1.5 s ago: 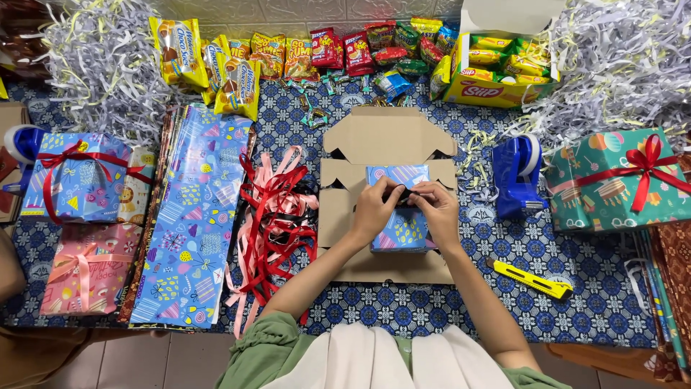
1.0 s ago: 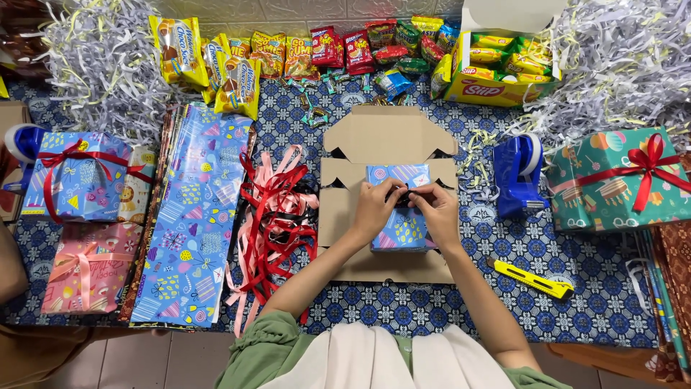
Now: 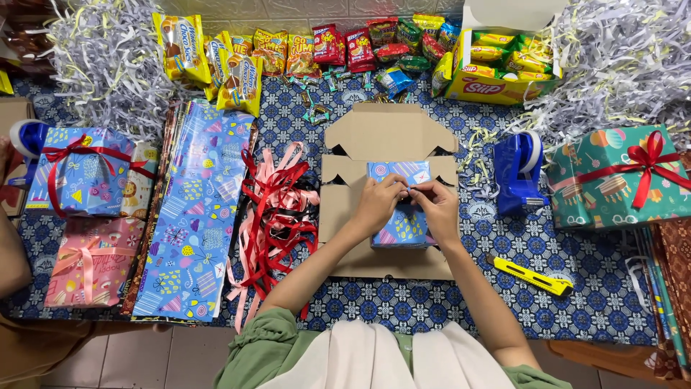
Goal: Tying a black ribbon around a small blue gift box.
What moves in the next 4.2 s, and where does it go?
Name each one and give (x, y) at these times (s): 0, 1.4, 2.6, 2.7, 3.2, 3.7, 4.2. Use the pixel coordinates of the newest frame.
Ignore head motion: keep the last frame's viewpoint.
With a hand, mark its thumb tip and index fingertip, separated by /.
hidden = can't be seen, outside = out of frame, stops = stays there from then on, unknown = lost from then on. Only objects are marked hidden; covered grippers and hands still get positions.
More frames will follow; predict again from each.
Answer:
left hand: (407, 191)/(403, 195) (408, 193)/(412, 188) (378, 194)/(374, 192) (376, 197)/(373, 195) (377, 202)/(375, 200) (377, 200)/(374, 199) (374, 197)/(370, 198)
right hand: (410, 191)/(411, 188) (413, 189)/(414, 188) (426, 196)/(429, 194) (429, 196)/(428, 194) (438, 191)/(431, 191) stops

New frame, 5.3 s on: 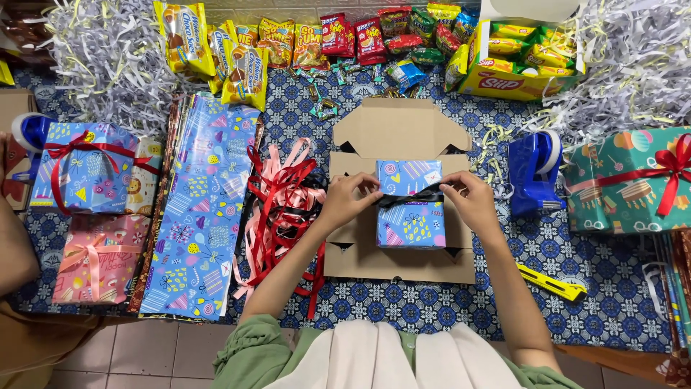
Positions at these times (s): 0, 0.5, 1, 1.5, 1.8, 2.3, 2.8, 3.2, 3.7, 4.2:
black ribbon: (411, 198) (415, 194) (406, 193) (410, 194) (415, 184) (419, 182) (413, 201) (413, 193) (415, 183) (417, 182)
left hand: (381, 194)/(379, 187) (383, 200)/(381, 193) (388, 186)/(385, 188) (389, 210)/(381, 207) (408, 199)/(398, 193) (410, 190)/(398, 177) (391, 206)/(389, 197) (404, 188)/(401, 184) (423, 180)/(414, 169) (420, 173)/(415, 169)
right hand: (441, 187)/(442, 181) (452, 179)/(451, 168) (407, 202)/(410, 178) (422, 168)/(420, 161) (417, 160)/(414, 147) (421, 165)/(419, 148) (439, 195)/(428, 187) (424, 177)/(419, 174) (429, 171)/(436, 170) (426, 174)/(432, 159)

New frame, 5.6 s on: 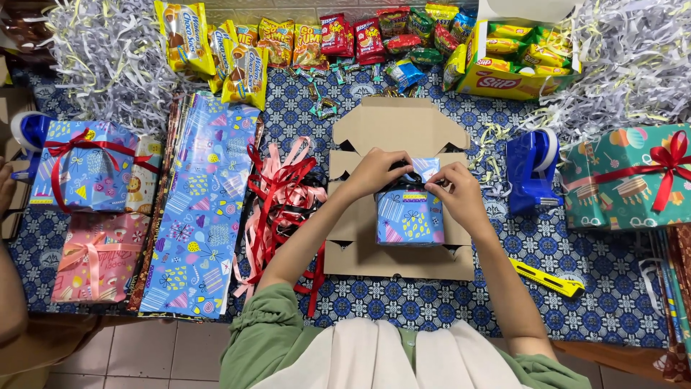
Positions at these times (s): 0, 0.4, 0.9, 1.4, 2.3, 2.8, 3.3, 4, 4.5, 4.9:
left hand: (410, 169)/(411, 166) (405, 168)/(402, 167) (411, 168)/(411, 164) (404, 162)/(403, 161) (409, 163)/(414, 155) (412, 150)/(418, 144) (415, 149)/(421, 137) (416, 151)/(420, 141) (416, 152)/(418, 141) (418, 156)/(424, 144)
right hand: (428, 185)/(430, 183) (436, 182)/(436, 180) (404, 196)/(399, 190) (415, 202)/(411, 206) (411, 201)/(417, 205) (401, 204)/(410, 209) (409, 203)/(420, 220) (406, 207)/(417, 225) (405, 206)/(418, 223) (400, 229)/(405, 212)

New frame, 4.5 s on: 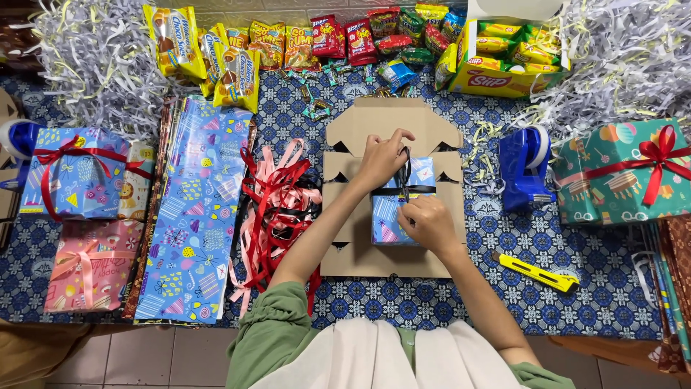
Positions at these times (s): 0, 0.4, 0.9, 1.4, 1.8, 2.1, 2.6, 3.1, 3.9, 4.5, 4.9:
left hand: (409, 152)/(411, 141) (411, 156)/(416, 144) (408, 155)/(416, 143) (408, 154)/(414, 146) (407, 154)/(414, 146) (407, 151)/(414, 145) (410, 151)/(412, 146) (405, 154)/(411, 150) (409, 155)/(415, 151) (417, 161)/(420, 157) (420, 163)/(421, 160)
right hand: (399, 206)/(412, 223) (395, 229)/(400, 212) (421, 183)/(410, 183) (417, 192)/(413, 190) (424, 192)/(419, 193) (423, 192)/(418, 194) (387, 195)/(398, 192) (395, 191)/(395, 188) (407, 190)/(415, 185) (414, 206)/(415, 200) (415, 205)/(417, 202)

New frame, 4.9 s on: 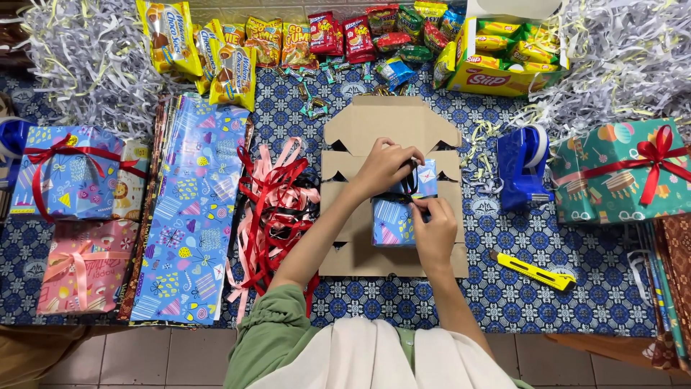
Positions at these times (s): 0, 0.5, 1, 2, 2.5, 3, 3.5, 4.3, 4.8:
left hand: (418, 164)/(419, 160) (415, 162)/(417, 161) (407, 170)/(417, 164) (400, 184)/(395, 176) (390, 176)/(399, 169) (400, 191)/(398, 179) (393, 194)/(400, 174) (387, 184)/(397, 160) (394, 209)/(405, 195)
right hand: (413, 205)/(415, 202) (409, 208)/(410, 209) (414, 211)/(409, 198) (438, 206)/(440, 199) (455, 189)/(451, 179) (404, 196)/(406, 186) (405, 200)/(406, 194) (404, 199)/(405, 191) (441, 204)/(438, 197)

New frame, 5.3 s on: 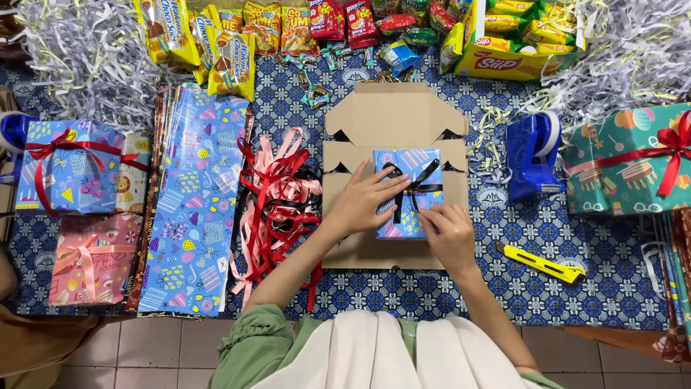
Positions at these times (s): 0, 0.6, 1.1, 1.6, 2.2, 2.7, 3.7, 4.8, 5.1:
left hand: (395, 207)/(411, 184) (396, 211)/(417, 197) (398, 214)/(414, 204) (403, 205)/(395, 193) (394, 201)/(392, 199) (392, 209)/(390, 208) (380, 194)/(392, 183) (417, 186)/(414, 183) (373, 171)/(370, 141)
right hand: (420, 214)/(421, 214) (434, 195)/(436, 183) (425, 188)/(427, 166) (418, 187)/(419, 177) (408, 187)/(411, 185) (408, 186)/(410, 185) (434, 204)/(433, 200) (426, 209)/(428, 206) (464, 198)/(466, 172)

